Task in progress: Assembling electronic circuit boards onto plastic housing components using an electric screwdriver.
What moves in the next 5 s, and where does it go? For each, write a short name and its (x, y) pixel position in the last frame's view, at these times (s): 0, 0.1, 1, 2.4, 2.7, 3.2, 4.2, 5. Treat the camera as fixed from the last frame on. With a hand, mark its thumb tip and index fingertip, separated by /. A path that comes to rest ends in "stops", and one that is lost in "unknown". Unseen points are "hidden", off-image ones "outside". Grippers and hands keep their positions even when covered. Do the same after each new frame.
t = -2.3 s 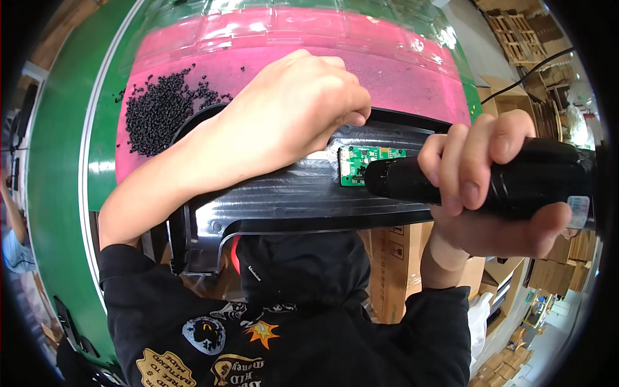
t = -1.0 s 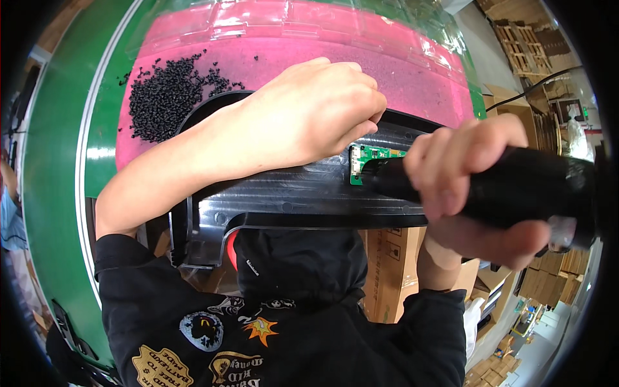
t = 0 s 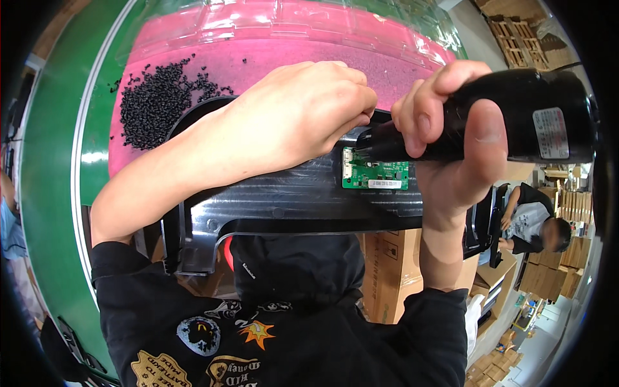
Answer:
black electric screwdriver: (469, 124) (471, 120) (515, 175) (471, 75) stops
black plastic housing: (314, 189) (314, 189) (314, 189) (340, 156) (24, 127) (34, 161) (32, 185) (32, 185)
black plastic housing: hidden hidden hidden (473, 232) (458, 231) (476, 224) (341, 181) (337, 190)
green circuit board: (375, 169) (375, 169) (375, 169) (326, 142) hidden hidden (28, 193) (28, 193)
left hand: (355, 119)/(363, 111) (355, 121)/(361, 111) (347, 145)/(364, 128) (131, 94)/(137, 70) (17, 214)/(14, 202) (28, 199)/(33, 183) (307, 133)/(303, 107) (296, 129)/(291, 113)
right hand: (488, 109)/(423, 74) (494, 100)/(427, 65) (565, 186)/(526, 142) (534, 146)/(540, 145) (450, 203)/(463, 220) (482, 227)/(480, 226) (444, 184)/(458, 167) outside

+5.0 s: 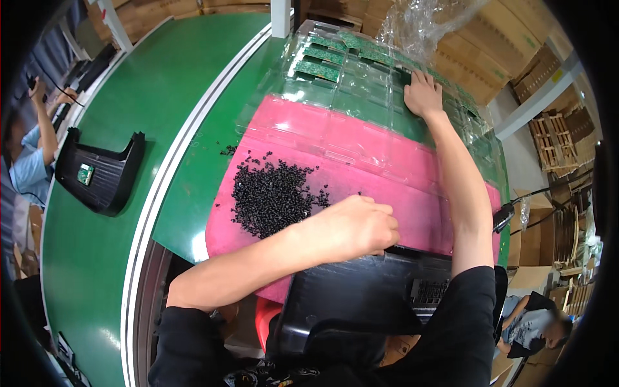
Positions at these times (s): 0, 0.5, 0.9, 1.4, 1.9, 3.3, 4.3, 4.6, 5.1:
black electric screwdriver: (503, 217) (503, 217) (503, 217) (503, 217) (503, 217) (503, 217) (503, 217) (490, 216) (474, 214)
black plastic housing: (387, 295) (398, 287) stops
green circuit board: (410, 75) (424, 208) (471, 249) (432, 275) (422, 278) stops
left hand: (379, 254)/(379, 242) (403, 208)/(424, 166) (456, 250)/(465, 218) (399, 285)/(421, 253) (387, 288)/(405, 256) (350, 185)/(344, 174) (352, 184)/(348, 178) (351, 184)/(347, 178) (423, 233)/(423, 224)
right hand: (408, 87)/(413, 75) (447, 216)/(448, 205) (479, 264)/(508, 242) (439, 293)/(455, 266) (433, 294)/(446, 267) (363, 314)/(394, 301) (392, 291)/(426, 275) (455, 238)/(484, 218) (463, 203)/(467, 215)

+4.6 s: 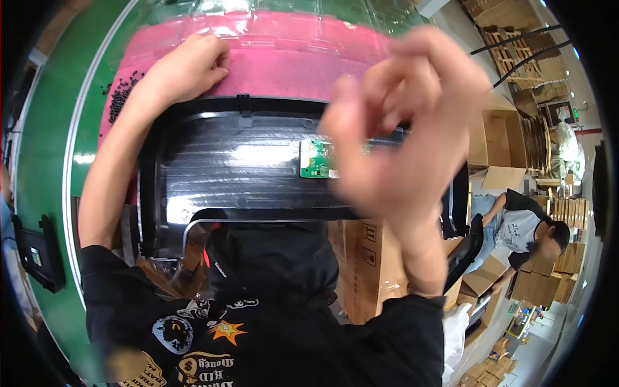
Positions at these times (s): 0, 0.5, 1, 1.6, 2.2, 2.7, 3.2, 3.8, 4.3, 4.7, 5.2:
black electric screwdriver: (414, 85) (412, 85) (477, 117) (459, 146) (456, 150) (470, 124) (464, 119) (458, 114) (442, 158) (409, 110) (397, 98)
left hand: (222, 67)/(217, 63) (299, 82)/(296, 72) (323, 164)/(314, 146) (321, 167)/(314, 145) (302, 138)/(318, 125) (308, 141)/(294, 132) (302, 172)/(304, 155) (299, 166)/(293, 156) (314, 158)/(321, 145) (305, 128)/(315, 112) (308, 118)/(292, 115)
right hand: (351, 80)/(387, 39) (388, 67)/(401, 87) (547, 90)/(514, 37) (559, 128)/(537, 104) (546, 134)/(521, 99) (488, 100)/(467, 84) (482, 96)/(460, 81) (468, 96)/(448, 73) (562, 191)/(529, 112) (440, 91)/(403, 57) (393, 59)/(380, 53)

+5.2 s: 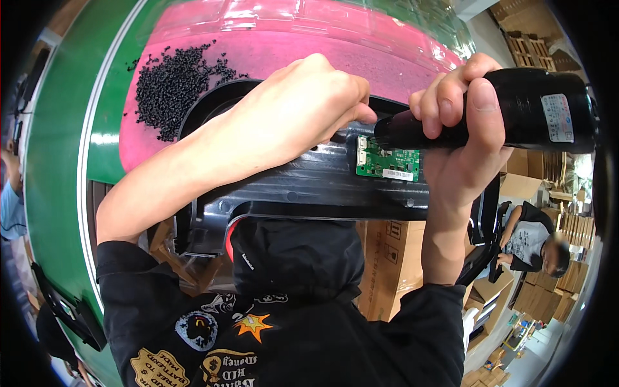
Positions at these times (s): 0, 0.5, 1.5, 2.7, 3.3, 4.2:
black electric screwdriver: (482, 116) (482, 119) (488, 177) (480, 155) (490, 186) (501, 166)
left hand: (365, 113)/(349, 107) (362, 122)/(349, 105) (369, 128)/(372, 119) (357, 132)/(361, 115) (367, 150)/(371, 138) (336, 165)/(369, 131)
right hand: (476, 77)/(456, 65) (489, 92)/(461, 65) (554, 190)/(518, 132) (455, 184)/(435, 118) (568, 273)/(570, 190) (522, 158)/(501, 122)

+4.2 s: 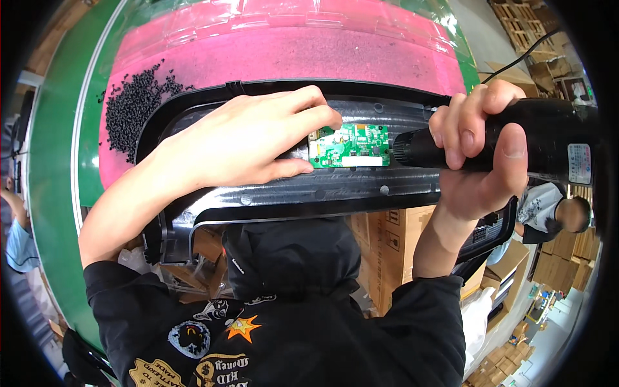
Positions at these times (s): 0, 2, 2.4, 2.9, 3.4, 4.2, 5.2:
black electric screwdriver: (493, 140) (422, 56) stops
black plastic housing: hidden (463, 214) (463, 212) (472, 223) (530, 135) (319, 154) (312, 149)
right hand: (513, 133)/(480, 87) (453, 206)/(463, 216) (452, 197)/(458, 211) (475, 212)/(474, 215) (515, 211)/(520, 212) (412, 25)/(415, 7) outside

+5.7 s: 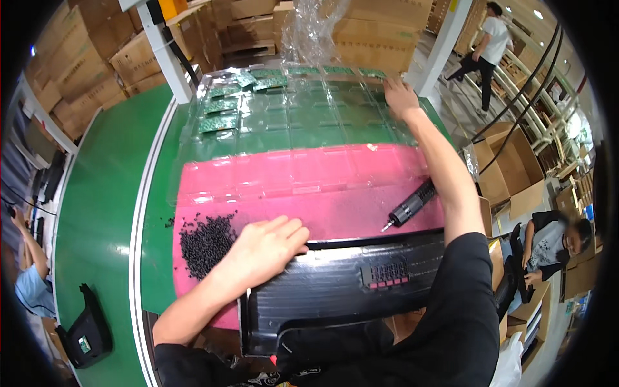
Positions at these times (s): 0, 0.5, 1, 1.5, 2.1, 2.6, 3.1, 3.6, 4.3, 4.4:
black electric screwdriver: (414, 202) (414, 202) (414, 202) (414, 202) (414, 202) (414, 202) (426, 198) (453, 254) (460, 303) (465, 298)
green circuit board: (379, 81) (385, 254) (413, 274) (385, 287) (376, 279) (384, 286) stops
left hand: (301, 249)/(293, 241) (351, 242)/(367, 194) (377, 269)/(389, 224) (352, 299)/(365, 267) (351, 298)/(360, 261) (248, 232)/(249, 218) (247, 234)/(254, 223) (285, 243)/(290, 233) (381, 281)/(387, 277) (384, 279)/(389, 276)
right hand: (393, 97)/(387, 84) (407, 237)/(394, 228) (433, 269)/(442, 232) (408, 296)/(406, 264) (405, 285)/(402, 255) (459, 223)/(460, 194) (426, 182)/(425, 183) (490, 200)/(474, 202) (537, 316)/(532, 277) (540, 311)/(535, 273)

